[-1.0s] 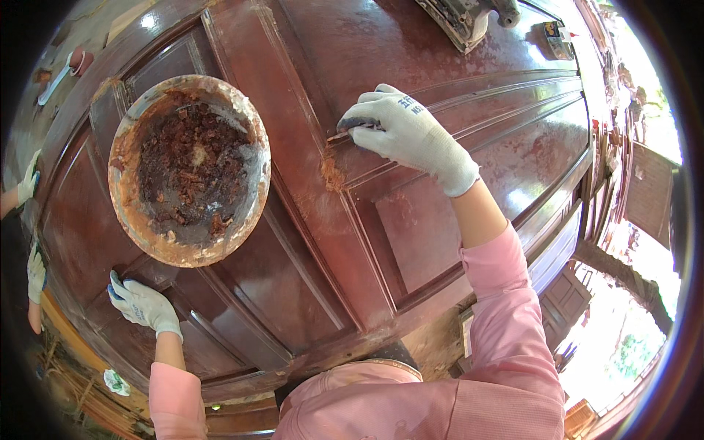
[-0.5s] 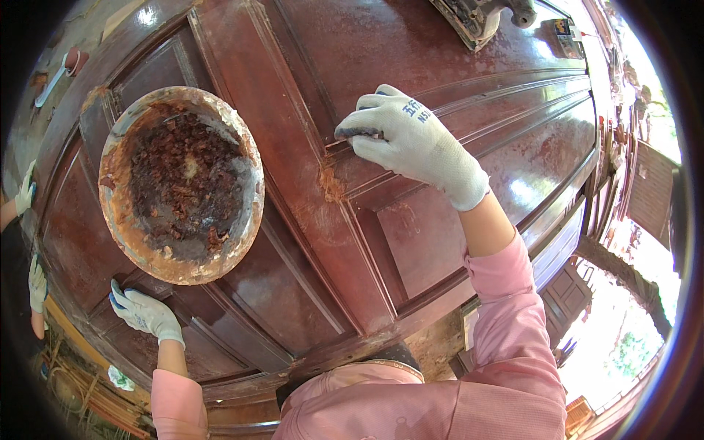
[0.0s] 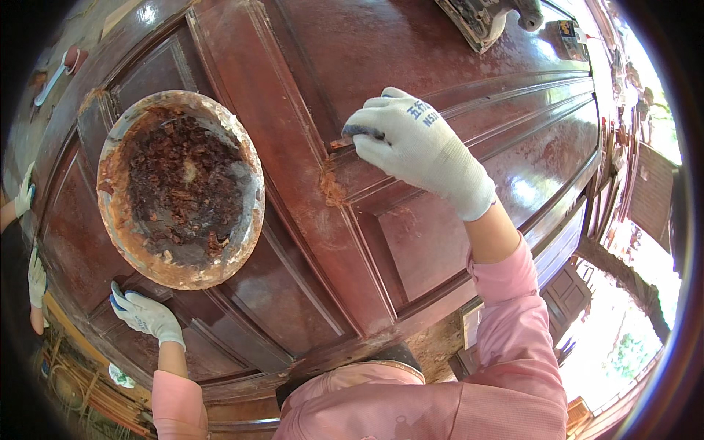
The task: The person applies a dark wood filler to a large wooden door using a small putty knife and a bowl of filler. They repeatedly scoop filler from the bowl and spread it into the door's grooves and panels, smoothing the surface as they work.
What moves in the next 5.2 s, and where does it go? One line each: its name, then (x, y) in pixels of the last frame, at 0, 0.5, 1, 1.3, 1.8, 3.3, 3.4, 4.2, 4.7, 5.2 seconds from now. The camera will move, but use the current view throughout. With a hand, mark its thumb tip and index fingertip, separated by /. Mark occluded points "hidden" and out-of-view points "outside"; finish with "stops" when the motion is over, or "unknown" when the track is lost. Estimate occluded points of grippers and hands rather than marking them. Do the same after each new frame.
round bowl of dark wood filler: (180, 189) (180, 189) (180, 189) (180, 189) (180, 189) (180, 189) (180, 189) (130, 249) (103, 290) (101, 290)
small putty knife: (347, 140) (343, 148) (342, 154) (339, 168) (337, 169) (363, 264) (367, 263) (364, 241) (379, 233) (353, 265)
left hand: (125, 291)/(111, 283) (126, 291)/(111, 282) (126, 291)/(111, 282) (125, 291)/(111, 281) (126, 292)/(111, 282) (121, 271)/(106, 265) (121, 273)/(106, 268) (126, 275)/(136, 262) (97, 301)/(100, 288) (129, 323)/(114, 317)
right hand: (359, 141)/(356, 133) (357, 151)/(351, 143) (360, 176)/(352, 153) (353, 196)/(346, 168) (354, 191)/(347, 168) (367, 268)/(371, 260) (367, 269)/(370, 261) (369, 254)/(370, 245) (379, 248)/(379, 236) (359, 279)/(356, 262)

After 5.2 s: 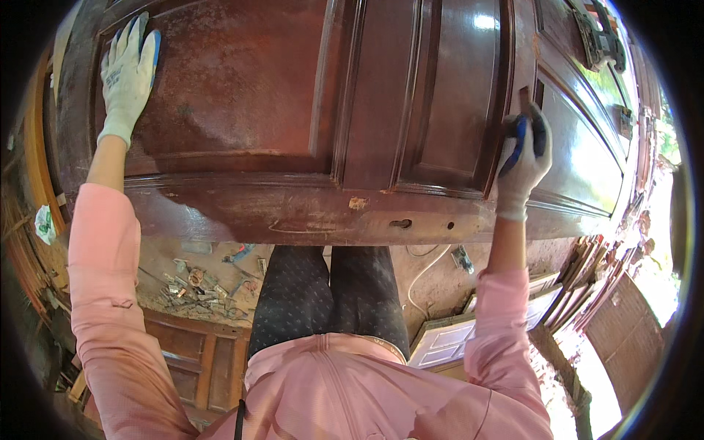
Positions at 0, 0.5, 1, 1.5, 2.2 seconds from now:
small putty knife: (525, 104) (431, 103) outside outside outside
left hand: (150, 42)/(149, 15) (153, 39)/(121, 40) (165, 39)/(135, 34) (167, 45)/(141, 36) unknown
right hand: (522, 121)/(525, 106) (439, 127)/(437, 96) outside outside outside

